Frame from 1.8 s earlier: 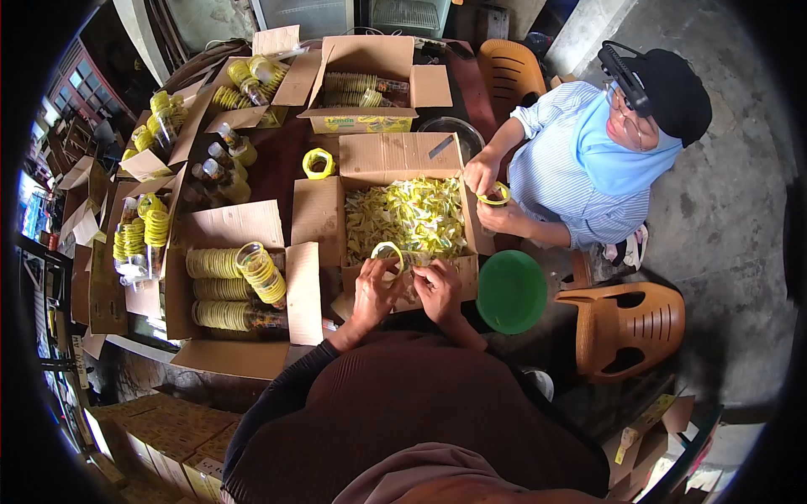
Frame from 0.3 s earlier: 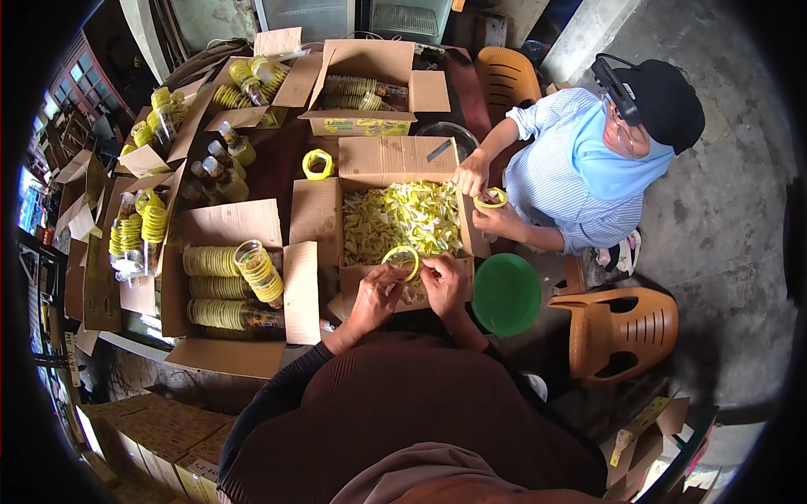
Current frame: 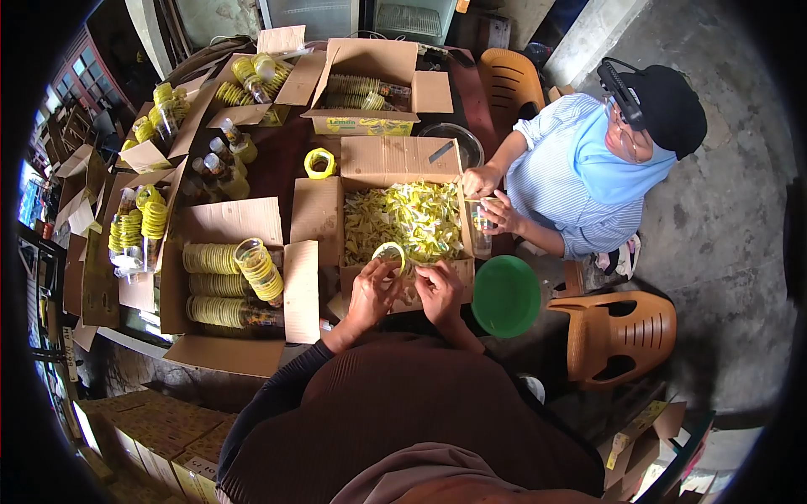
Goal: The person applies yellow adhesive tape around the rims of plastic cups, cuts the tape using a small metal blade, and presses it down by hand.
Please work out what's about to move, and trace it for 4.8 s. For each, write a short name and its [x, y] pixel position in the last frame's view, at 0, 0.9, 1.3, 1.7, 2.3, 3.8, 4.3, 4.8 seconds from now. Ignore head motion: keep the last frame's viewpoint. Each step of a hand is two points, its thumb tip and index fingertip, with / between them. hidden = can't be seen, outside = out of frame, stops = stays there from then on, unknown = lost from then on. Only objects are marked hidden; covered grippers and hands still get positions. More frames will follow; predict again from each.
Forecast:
left hand: [399, 277]/[398, 263] [403, 294]/[405, 280] [391, 275]/[389, 263] [401, 286]/[403, 270] [401, 271]/[398, 262] [399, 278]/[393, 275] [390, 278]/[385, 274] [384, 278]/[384, 264]

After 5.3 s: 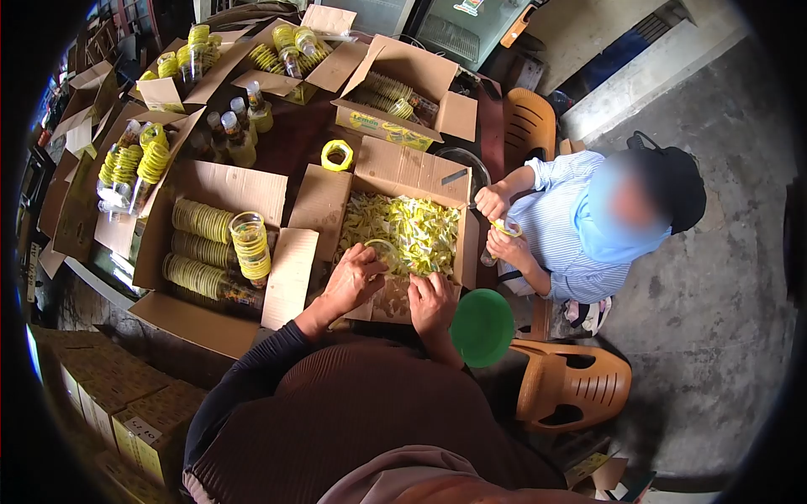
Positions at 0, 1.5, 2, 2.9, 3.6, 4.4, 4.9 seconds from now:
clear plastic cup with yellow rim: [381, 262] [397, 274] [392, 298] [371, 273] [366, 276] [375, 277] [386, 286]
small metal blade: [407, 271] hidden hidden [402, 265] [389, 278] [393, 282] [402, 277]
left hand: [381, 277]/[385, 265] [392, 288]/[399, 277] [382, 278]/[387, 275] [380, 292]/[372, 244] [377, 291]/[385, 247] [378, 289]/[382, 248] [384, 295]/[396, 256]
right hand: [412, 279]/[414, 274] [421, 253]/[417, 258] [422, 260]/[428, 248] [401, 268]/[408, 265] [405, 282]/[403, 277] [401, 284]/[406, 279] [398, 273]/[400, 270]

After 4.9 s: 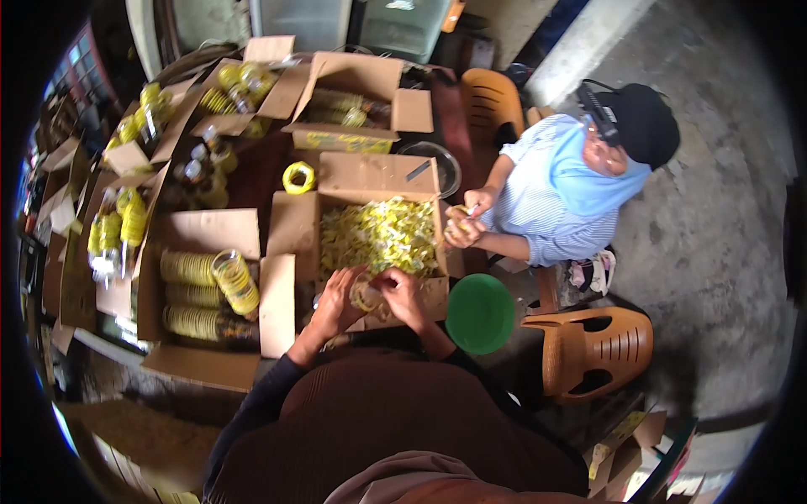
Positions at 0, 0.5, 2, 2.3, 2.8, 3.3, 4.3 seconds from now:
clear plastic cup with yellow rim: [364, 294] [364, 288] [346, 289] [346, 285] [233, 234] [226, 264] hidden
small metal blade: [382, 281] [393, 285] hidden hidden [374, 290] [380, 299] [386, 292]
left hand: [366, 303]/[366, 262] [378, 304]/[365, 263] [339, 274]/[338, 257] [333, 268]/[327, 249] [235, 235]/[209, 206] [238, 264]/[225, 242] [247, 300]/[199, 274]
right hand: [377, 279]/[378, 276] [400, 269]/[396, 269] [363, 312]/[363, 294] [365, 303]/[362, 290] [380, 302]/[379, 288] [384, 307]/[383, 296] [371, 321]/[368, 310]

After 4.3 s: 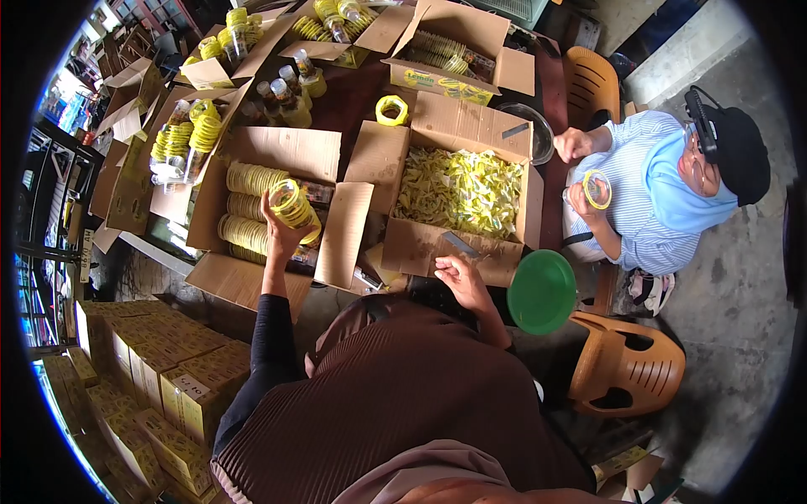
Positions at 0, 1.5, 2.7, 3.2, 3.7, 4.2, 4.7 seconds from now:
stack of yellow-rimmed plastic cups: [295, 212] [286, 198] [472, 320] [465, 312] [479, 306] [472, 307] [462, 312]
left hand: [314, 222]/[268, 187] [301, 216]/[262, 189] [458, 302]/[479, 307] [441, 305]/[462, 310] [474, 321]/[469, 290] [470, 319]/[465, 290] [471, 325]/[444, 288]
right hand: [437, 270]/[438, 258] [444, 282]/[447, 271] [496, 344]/[507, 328] [477, 303]/[486, 311] [492, 302]/[514, 269] [471, 307]/[497, 273] [463, 297]/[469, 291]

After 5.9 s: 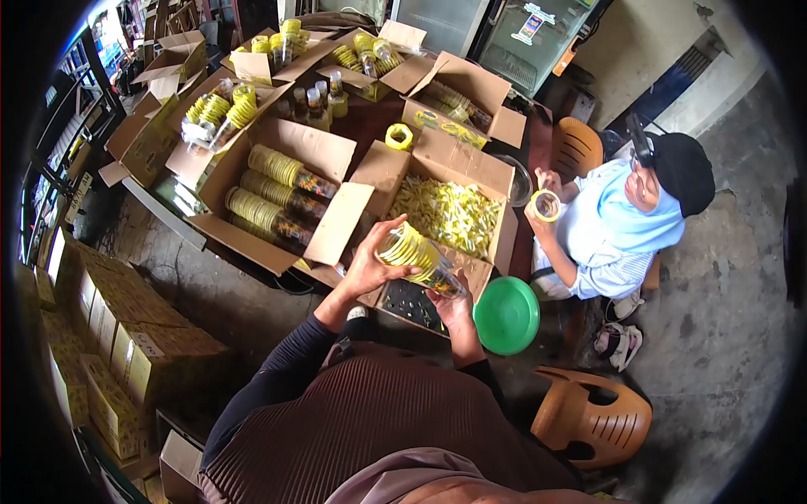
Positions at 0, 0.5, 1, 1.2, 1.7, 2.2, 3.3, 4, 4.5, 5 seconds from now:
small metal blade: [436, 253] [436, 253] [436, 253] [436, 253] [436, 253] [436, 253] [437, 254] [458, 251] [456, 260] [462, 258]
stack of yellow-rimmed plastic cups: [420, 258] [304, 125] [311, 179] [325, 189] stops
clear plastic cup with yellow rim: [398, 136] [398, 136] [398, 136] [398, 136] [401, 138] [401, 140] [405, 167] [406, 215] [419, 225] [431, 225]
left hand: [417, 270]/[404, 214] [309, 132]/[290, 93] [313, 186]/[323, 148] [336, 186]/[334, 151] [401, 150]/[405, 120] [399, 150]/[408, 122] [407, 168]/[409, 138] [416, 220]/[410, 186] [432, 238]/[420, 199] [440, 243]/[426, 204]
right hand: [464, 266]/[446, 270] [449, 241]/[438, 244] [449, 259]/[440, 262] [448, 255]/[439, 258] [449, 267]/[441, 270] [449, 268]/[441, 271] [440, 260]/[455, 244] [463, 246]/[467, 244] [462, 263]/[466, 260] [469, 260]/[470, 259]

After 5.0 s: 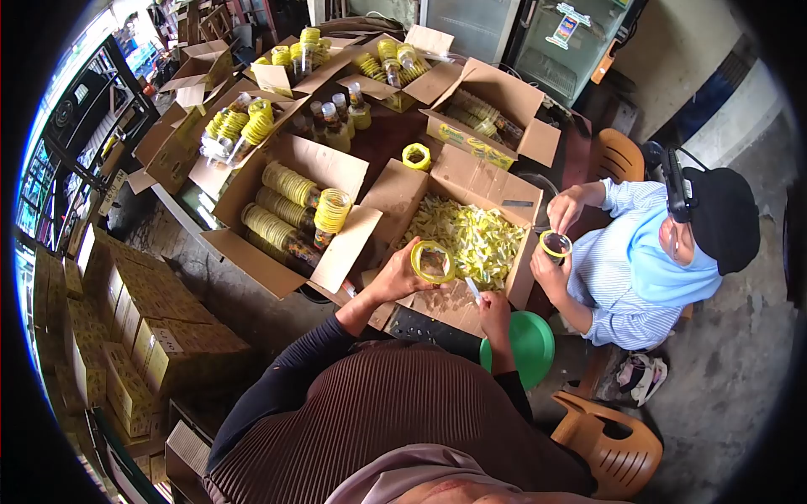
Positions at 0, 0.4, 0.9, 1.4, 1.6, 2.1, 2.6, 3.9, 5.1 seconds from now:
small metal blade: [474, 292] [473, 270] [455, 272] [459, 275] [457, 277] [460, 266] [454, 289] [461, 293] [447, 273]
left hand: [439, 287]/[429, 241] [440, 265]/[431, 224] [442, 264]/[436, 231] [436, 283]/[434, 248] [438, 284]/[436, 248] [443, 274]/[441, 262] [436, 276]/[433, 242] [439, 280]/[433, 246] [431, 276]/[429, 244]
right hand: [481, 296]/[482, 295] [486, 282]/[487, 274] [473, 286]/[467, 271] [473, 288]/[468, 276] [467, 288]/[465, 279] [465, 279]/[467, 275] [467, 284]/[477, 280] [454, 252]/[477, 232] [464, 286]/[462, 278]

